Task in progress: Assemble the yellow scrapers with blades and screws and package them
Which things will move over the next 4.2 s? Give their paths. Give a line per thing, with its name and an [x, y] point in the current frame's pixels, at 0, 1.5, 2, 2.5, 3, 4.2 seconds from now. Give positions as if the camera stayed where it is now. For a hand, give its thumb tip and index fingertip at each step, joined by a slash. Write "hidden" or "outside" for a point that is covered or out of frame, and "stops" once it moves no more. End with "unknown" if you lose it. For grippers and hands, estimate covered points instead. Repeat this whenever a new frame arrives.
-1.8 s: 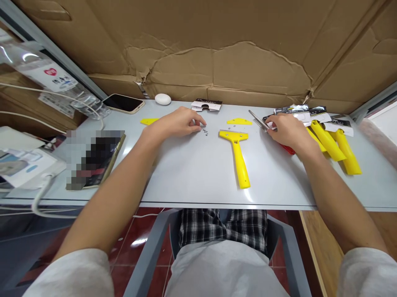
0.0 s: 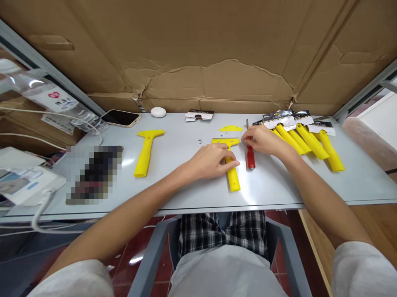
yellow scraper: [230, 162] [217, 152] [221, 160] stops
left hand: [238, 162]/[234, 163] [227, 142]/[228, 132] [231, 148]/[228, 137] stops
right hand: [248, 139]/[242, 144] [246, 126]/[240, 125] [234, 135]/[231, 134] [231, 136]/[228, 135] [229, 137]/[227, 136] [235, 137]/[228, 138]

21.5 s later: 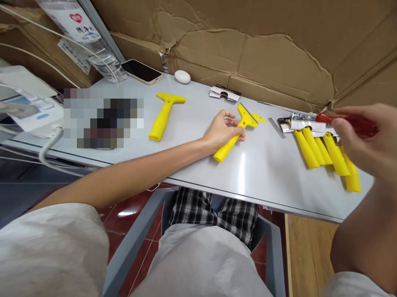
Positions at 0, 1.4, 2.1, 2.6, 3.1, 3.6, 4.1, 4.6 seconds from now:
yellow scraper: [234, 137] [245, 151] stops
red-handled screwdriver: [338, 120] [283, 132] [294, 144] stops
left hand: [245, 130]/[233, 117] [246, 138]/[249, 139] [244, 134]/[244, 139] [228, 149]/[229, 135] stops
right hand: [331, 126]/[328, 112] [278, 141]/[283, 138] [255, 153]/[248, 139] [252, 152]/[255, 139] stops

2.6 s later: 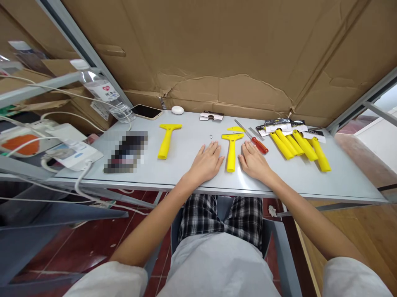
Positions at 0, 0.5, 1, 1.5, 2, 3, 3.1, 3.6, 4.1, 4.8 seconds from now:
black and white packaging card: [212, 116] [212, 116] [212, 116] [212, 116] [212, 116] [214, 117] [213, 116] [213, 115] [231, 128] [233, 131]
left hand: [220, 157]/[220, 146] [220, 157]/[220, 146] [221, 158]/[220, 147] [220, 158]/[220, 146] [221, 158]/[219, 147] [203, 121]/[209, 120] [204, 118]/[205, 113] [207, 116]/[206, 111] [220, 130]/[221, 124] [223, 137]/[224, 129]
right hand: [240, 155]/[242, 145] [241, 157]/[244, 147] [241, 157]/[244, 146] [241, 157]/[243, 147] [241, 158]/[244, 147] [244, 146]/[245, 149] [243, 144]/[245, 147] [242, 144]/[243, 146] [240, 140]/[239, 138] [237, 139]/[241, 145]

